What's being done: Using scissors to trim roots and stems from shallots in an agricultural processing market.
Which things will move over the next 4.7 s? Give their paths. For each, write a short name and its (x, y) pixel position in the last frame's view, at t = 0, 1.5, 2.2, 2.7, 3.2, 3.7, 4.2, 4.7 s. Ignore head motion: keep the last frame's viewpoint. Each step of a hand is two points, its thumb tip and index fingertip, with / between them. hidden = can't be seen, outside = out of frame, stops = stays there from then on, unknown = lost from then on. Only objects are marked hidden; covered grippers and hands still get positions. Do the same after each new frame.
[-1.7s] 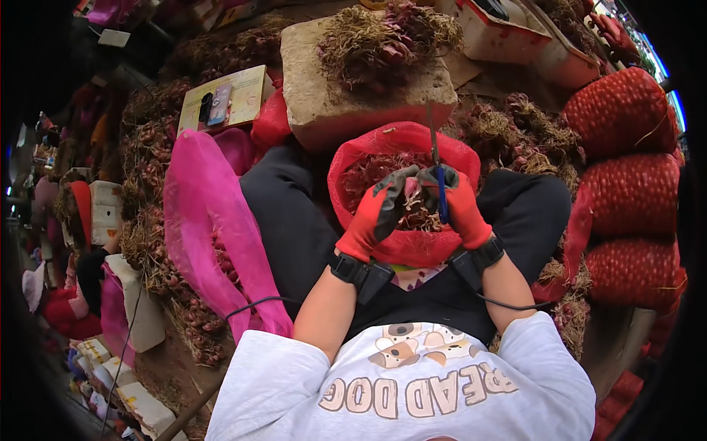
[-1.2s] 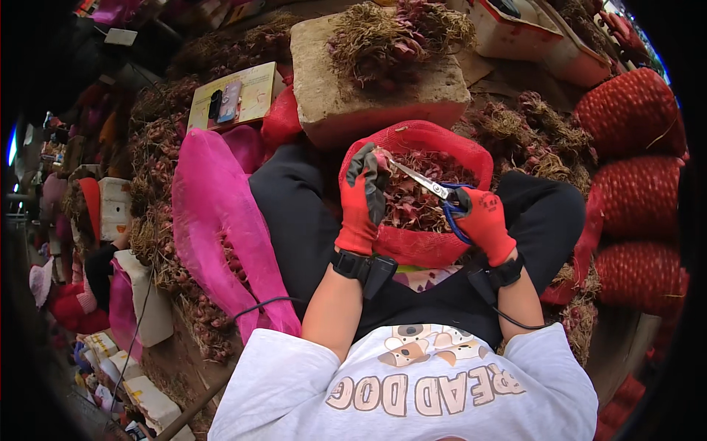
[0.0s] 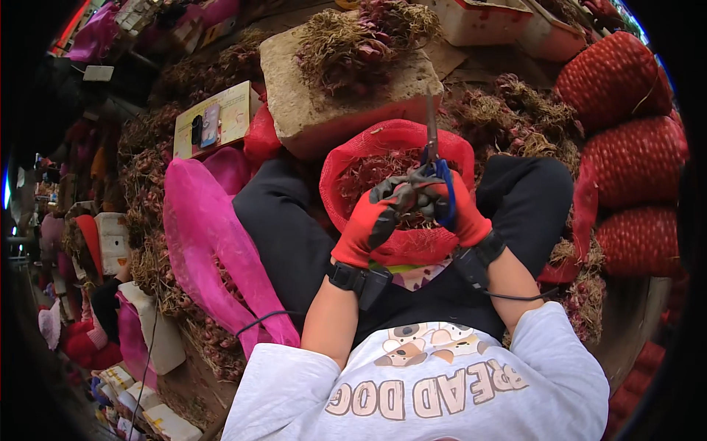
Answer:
blue-handled scissors: (433, 154) (436, 188) (429, 193) (427, 186) (433, 190) (435, 199) (436, 188) (441, 195)
small shallot cluster: (405, 195) (381, 169) (373, 165) (374, 173) (372, 173) (382, 181) stops
left hand: (406, 187)/(416, 182) (384, 187)/(374, 147) (378, 184)/(366, 146) (350, 169)/(374, 159) (363, 168)/(376, 163) (369, 173)/(381, 173) (367, 168)/(384, 163) (374, 171)/(388, 164)
right hand: (421, 183)/(415, 181) (432, 208)/(440, 200) (429, 208)/(430, 197) (434, 205)/(438, 189) (435, 206)/(451, 197) (435, 216)/(443, 207) (435, 209)/(451, 193) (444, 215)/(448, 202)

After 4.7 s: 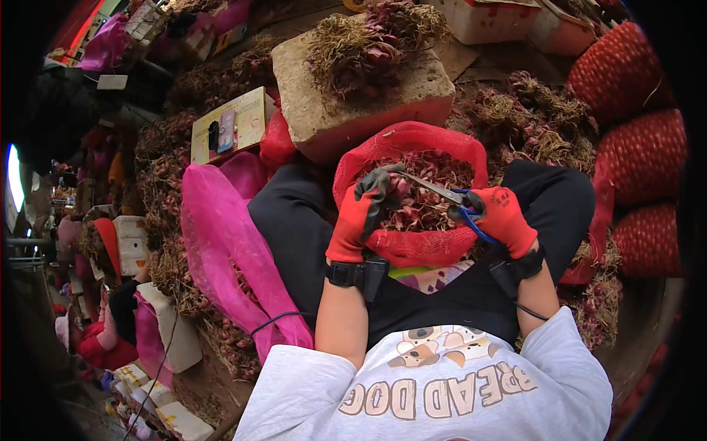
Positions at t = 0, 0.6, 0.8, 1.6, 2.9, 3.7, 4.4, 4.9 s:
blue-handled scissors: (453, 196) (453, 196) (454, 193) (427, 184) (446, 176) (440, 179) (460, 158) (458, 155)
small shallot cluster: (394, 184) (398, 184) (396, 183) (416, 196) (403, 181) (423, 189) (411, 179) (401, 176)
left hand: (385, 174)/(399, 166) (401, 188)/(404, 172) (393, 197)/(399, 168) (426, 209)/(425, 188) (409, 204)/(408, 176) (422, 210)/(424, 177) (413, 201)/(414, 170) (405, 192)/(399, 165)
right hand: (457, 217)/(461, 203) (454, 215)/(462, 199) (454, 213)/(461, 197) (428, 201)/(428, 190) (445, 191)/(449, 186) (430, 192)/(428, 181) (451, 170)/(440, 169) (451, 166)/(441, 160)

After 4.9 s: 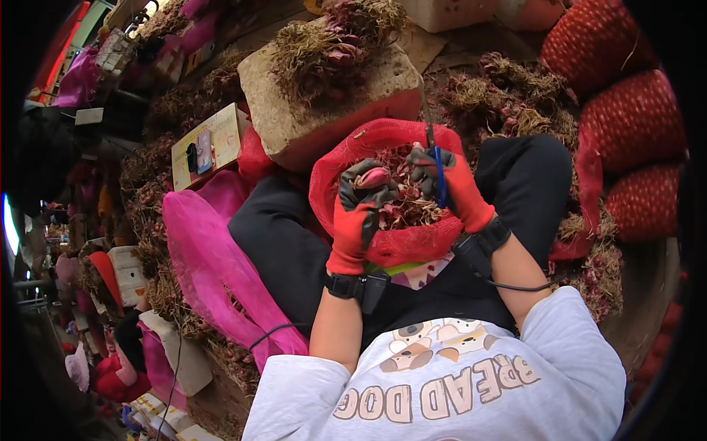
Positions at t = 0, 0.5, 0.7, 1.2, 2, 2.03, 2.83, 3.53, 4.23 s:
blue-handled scissors: (432, 147) (403, 165) (425, 157) (410, 187) (418, 191) (418, 191) (420, 164) (422, 187) (424, 185)
small shallot cluster: (374, 176) (389, 184) (376, 178) (344, 172) (348, 174) (348, 174) (390, 184) (356, 173) (365, 174)
left hand: (380, 191)/(372, 165) (391, 206)/(384, 173) (387, 196)/(377, 163) (353, 186)/(333, 156) (358, 184)/(342, 159) (358, 184)/(343, 160) (394, 202)/(396, 180) (363, 182)/(360, 163) (373, 181)/(373, 168)
right hand: (426, 158)/(415, 154) (408, 180)/(410, 168) (415, 176)/(413, 171) (407, 207)/(414, 193) (418, 210)/(424, 199) (418, 210)/(425, 200) (414, 190)/(408, 185) (430, 199)/(432, 190) (428, 197)/(435, 193)

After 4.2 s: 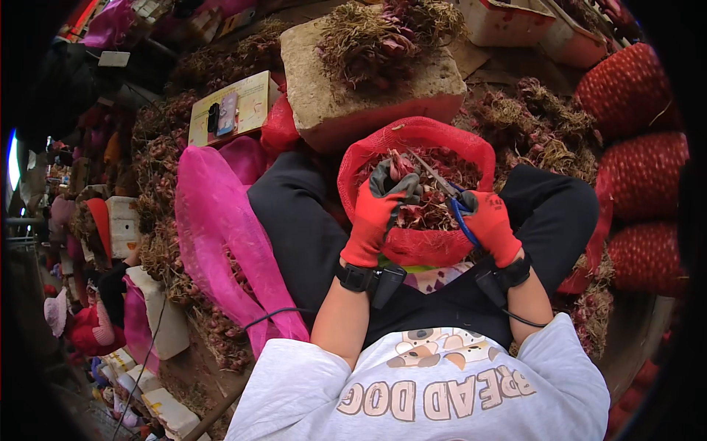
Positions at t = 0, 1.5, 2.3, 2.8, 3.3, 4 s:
blue-handled scissors: (451, 191) (457, 165) (435, 194) (455, 174) (444, 166) (436, 170)
small shallot cluster: (399, 169) (427, 184) (374, 158) (405, 171) (421, 179) (427, 187)
left hand: (407, 177)/(407, 164) (427, 196)/(425, 175) (374, 171)/(369, 157) (398, 184)/(400, 164) (415, 196)/(418, 170) (418, 201)/(422, 176)
right hand: (453, 203)/(460, 201) (442, 195)/(441, 181) (440, 208)/(441, 199) (450, 193)/(454, 186) (437, 185)/(437, 176) (435, 189)/(441, 180)

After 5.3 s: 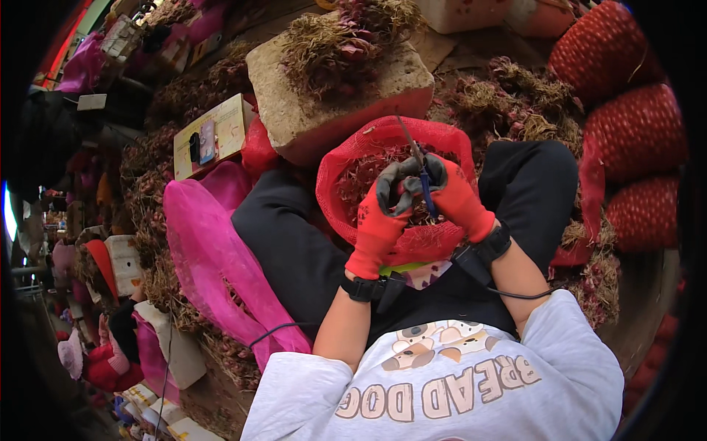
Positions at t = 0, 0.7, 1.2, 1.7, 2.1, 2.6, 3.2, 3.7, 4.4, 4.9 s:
blue-handled scissors: (420, 163) (411, 180) (437, 141) (392, 178) (440, 146) (429, 147) (422, 150) (428, 183) (426, 181) (414, 196)
small shallot cluster: (405, 185) (404, 193) (381, 173) (388, 199) (412, 191) (395, 192) (376, 190) (368, 192) (364, 189) (359, 188)
left hand: (406, 192)/(397, 165) (409, 200)/(404, 183) (383, 178)/(381, 157) (388, 203)/(392, 184) (370, 181)/(384, 187) (378, 181)/(388, 190) (354, 177)/(374, 180) (350, 179)/(370, 182) (346, 175)/(368, 172) (339, 175)/(366, 169)
right hand: (409, 186)/(405, 171) (423, 201)/(422, 190) (427, 171)/(417, 163) (406, 198)/(400, 175) (427, 175)/(416, 165) (413, 171)/(411, 161) (422, 175)/(430, 159) (444, 194)/(450, 172) (435, 198)/(443, 179) (431, 208)/(437, 193)

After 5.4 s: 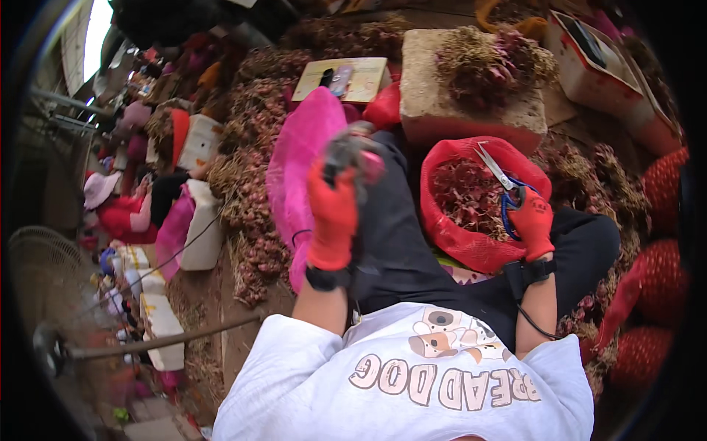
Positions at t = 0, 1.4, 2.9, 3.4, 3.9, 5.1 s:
blue-handled scissors: (508, 185) hidden (576, 107) (554, 115) (554, 106) (562, 102)
left hand: (338, 169)/(330, 159) (223, 313)/(225, 302) unknown

